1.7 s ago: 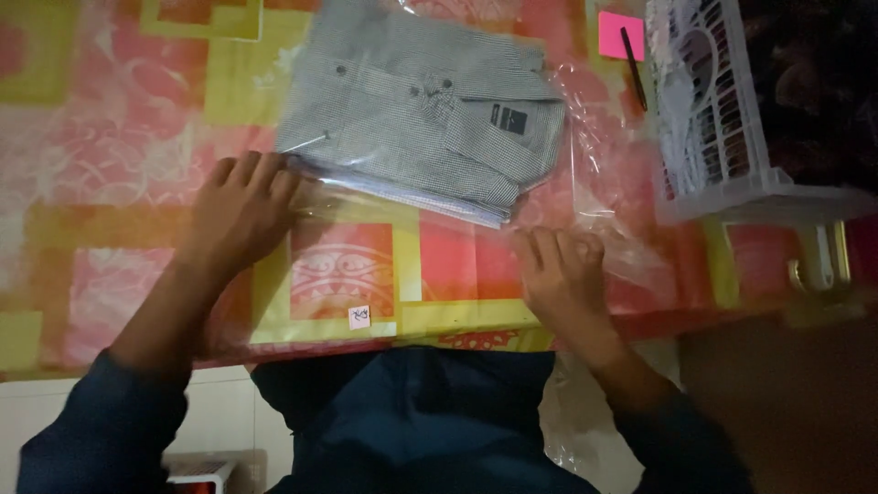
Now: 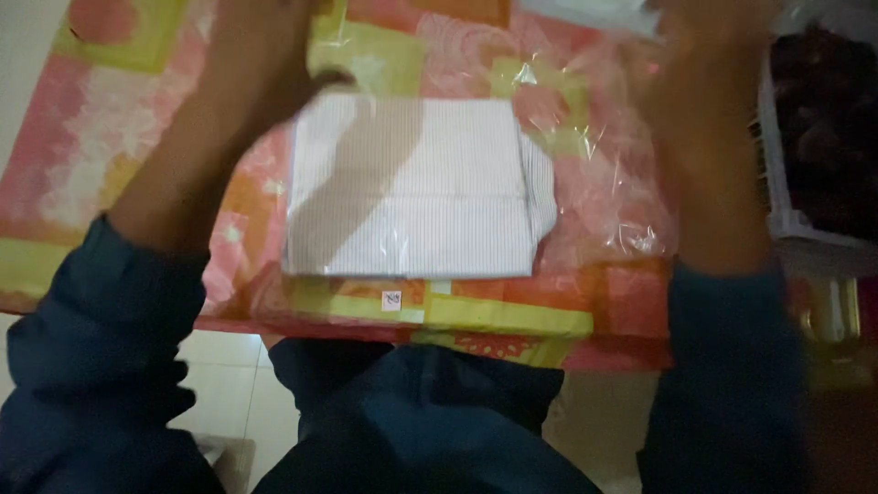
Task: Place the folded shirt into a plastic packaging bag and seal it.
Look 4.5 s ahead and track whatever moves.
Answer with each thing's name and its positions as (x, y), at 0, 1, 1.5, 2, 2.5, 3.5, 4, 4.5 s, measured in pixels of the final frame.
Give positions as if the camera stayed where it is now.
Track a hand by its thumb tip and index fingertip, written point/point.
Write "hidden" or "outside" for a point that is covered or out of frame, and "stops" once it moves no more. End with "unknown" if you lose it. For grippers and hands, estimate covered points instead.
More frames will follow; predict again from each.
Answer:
folded checked shirt in clear plastic bag: (416, 187) (411, 187) (391, 195) (401, 196) (396, 192) (408, 179) (395, 186) (406, 175)
left hand: (362, 107)/(333, 22) (475, 314)/(506, 247) (490, 292)/(522, 255) (492, 289)/(523, 255) (494, 278)/(522, 251) stops
right hand: (598, 67)/(620, 38) (798, 166)/(809, 158) (659, 119)/(668, 94) (590, 90)/(574, 70) (646, 48)/(651, 33) unknown

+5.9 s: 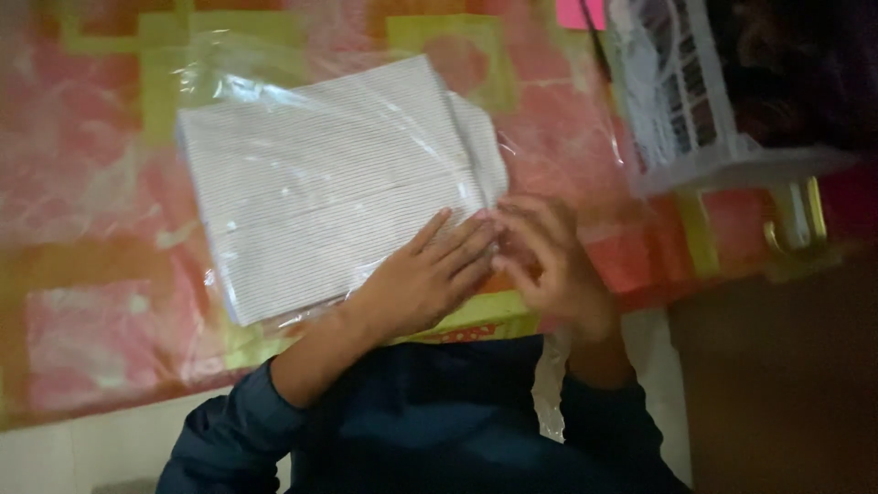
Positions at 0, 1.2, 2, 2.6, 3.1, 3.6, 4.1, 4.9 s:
folded checked shirt in clear plastic bag: (340, 187) (317, 105) (243, 91) (191, 92) (214, 92) (199, 87) (207, 100) (204, 104)
left hand: (478, 285)/(495, 252) (295, 284)/(286, 224) (241, 263)/(233, 213) (195, 266)/(187, 214) (261, 288)/(272, 226) (389, 88)/(377, 35) (397, 104)/(389, 65) (393, 102)/(388, 60)
right hand: (491, 269)/(501, 209) (445, 216)/(460, 202) (407, 191)/(420, 166) (387, 185)/(403, 187) (516, 135)/(529, 154) (561, 87)/(565, 89) (539, 76)/(537, 82) (498, 12)/(504, 11)

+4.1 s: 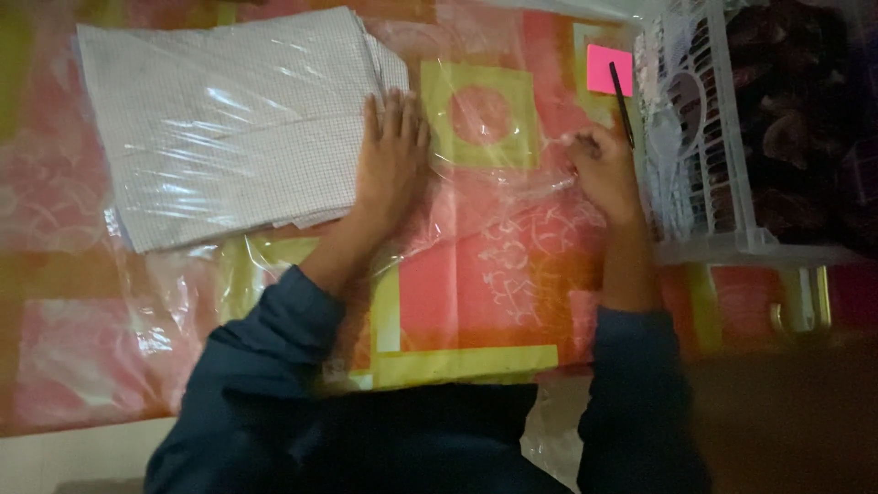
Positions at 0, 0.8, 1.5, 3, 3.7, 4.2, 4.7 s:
folded checked shirt in clear plastic bag: (243, 130) (239, 134) (264, 136) (263, 140) (203, 111) (227, 112) (224, 134)
left hand: (426, 151)/(424, 113) (423, 149)/(423, 108) (440, 171)/(436, 145) (440, 177)/(437, 140) (363, 180)/(367, 145) (158, 289)/(144, 264) (144, 298)/(142, 277)
right hand: (569, 141)/(566, 146) (534, 74)/(541, 75) (566, 49)/(573, 33) (575, 26)/(582, 11) (441, 104)/(445, 71) (376, 253)/(360, 243) (427, 255)/(437, 255)

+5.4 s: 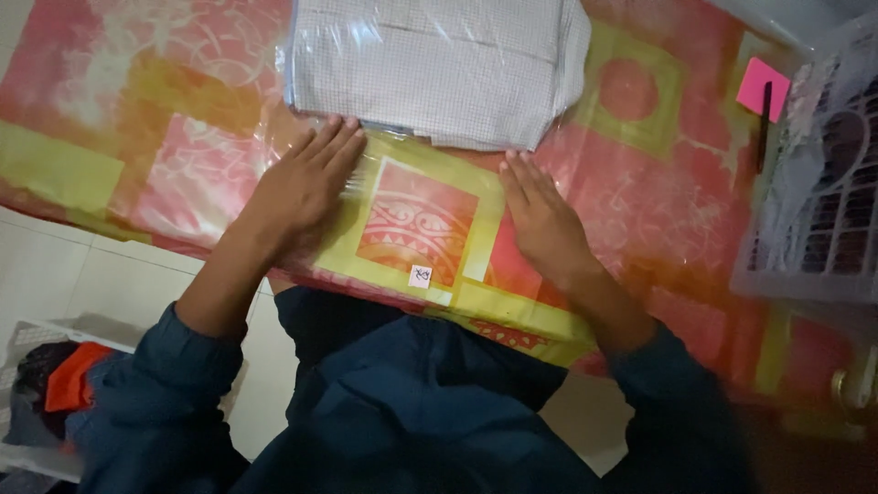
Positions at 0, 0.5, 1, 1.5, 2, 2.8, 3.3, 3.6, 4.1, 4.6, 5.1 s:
folded checked shirt in clear plastic bag: (436, 52) (439, 117) (453, 98) (473, 79) (477, 77) (472, 115) (471, 97) (476, 75) (485, 82) (495, 69) (496, 61)
left hand: (338, 187)/(362, 135) (348, 201)/(361, 207) (369, 106)/(361, 132) (323, 203)/(340, 109) (318, 124)/(348, 108) (323, 115)/(315, 129) (326, 72)/(317, 77) (304, 10)/(302, 32) (473, 91)/(461, 27) (474, 63)/(458, 52) (477, 64)/(459, 61)
right hand: (515, 198)/(502, 168) (538, 216)/(545, 239) (537, 148)/(537, 181) (557, 140)/(551, 164) (566, 139)/(557, 150) (558, 179)/(552, 195) (559, 131)/(564, 146) (559, 106)/(567, 128) (562, 110)/(572, 136) (589, 123)/(575, 134) (790, 208)/(795, 193)

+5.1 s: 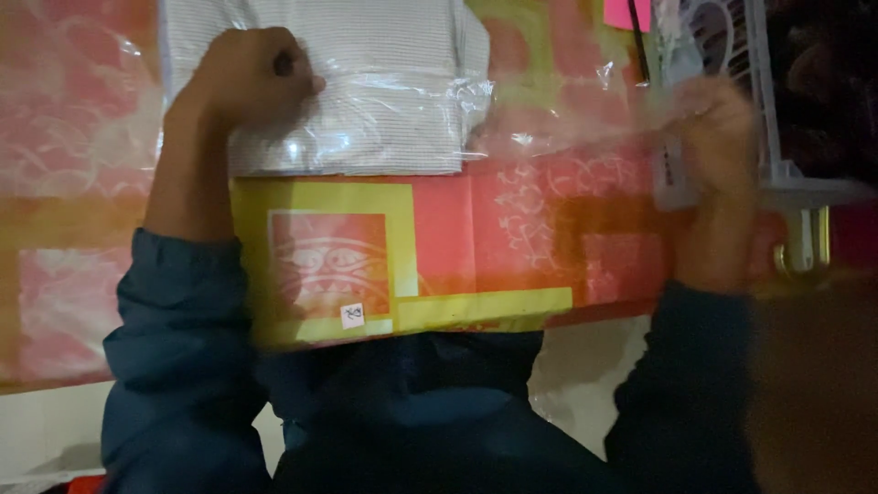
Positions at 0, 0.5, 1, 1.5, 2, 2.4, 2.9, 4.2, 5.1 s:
folded checked shirt in clear plastic bag: (327, 74) (331, 75) (331, 80) (334, 66) (324, 77) (310, 78) (312, 67) (319, 71) (337, 52)
left hand: (313, 81)/(295, 84) (318, 81)/(297, 87) (323, 79)/(302, 79) (332, 69)/(310, 66) (317, 79)/(283, 56) (146, 114)/(129, 76) (113, 23)/(119, 31) (297, 93)/(292, 36) (314, 87)/(309, 31)
right hand: (663, 122)/(663, 104) (629, 122)/(675, 73) (589, 95)/(634, 57) (377, 58)/(391, 54) (387, 67)/(396, 67) (391, 65)/(392, 67) (396, 56)/(399, 59) (391, 66)/(411, 50) (393, 112)/(404, 41)

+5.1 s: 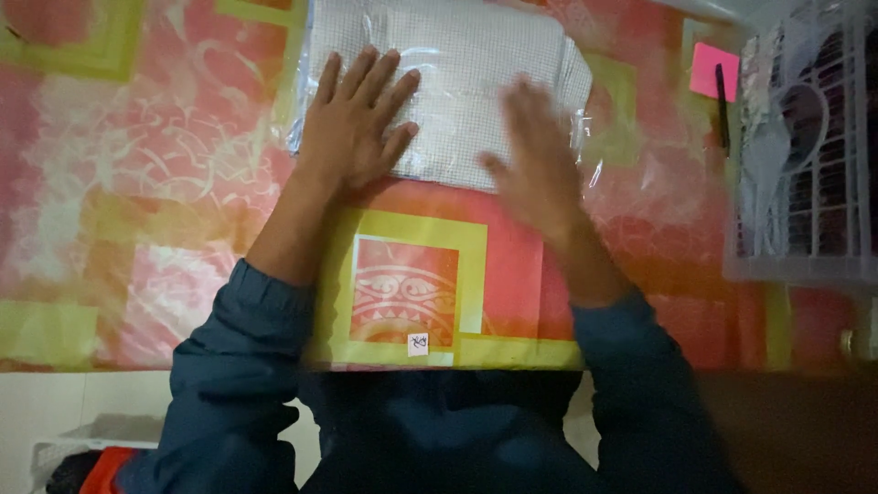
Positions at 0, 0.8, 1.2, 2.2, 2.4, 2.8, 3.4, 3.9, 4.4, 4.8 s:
folded checked shirt in clear plastic bag: (439, 93) (437, 100) (428, 102) (429, 107) (428, 109) (427, 102) (419, 102) (440, 107) (450, 115) (449, 116)
piece of clear tape: hidden hidden hidden hidden hidden hidden hidden outside (575, 56) (585, 58)
left hand: (416, 125)/(417, 72) (331, 70)/(341, 33) (324, 72)/(331, 38) (366, 100)/(378, 63) (363, 100)/(377, 63) (362, 92)/(372, 54) (364, 92)/(369, 52) (368, 93)/(372, 52) (355, 93)/(358, 51) (349, 96)/(354, 54)
right hand: (479, 153)/(503, 88) (528, 153)/(550, 100) (539, 150)/(566, 97) outside outside outside outside outside (585, 90)/(592, 66) (598, 105)/(621, 69)

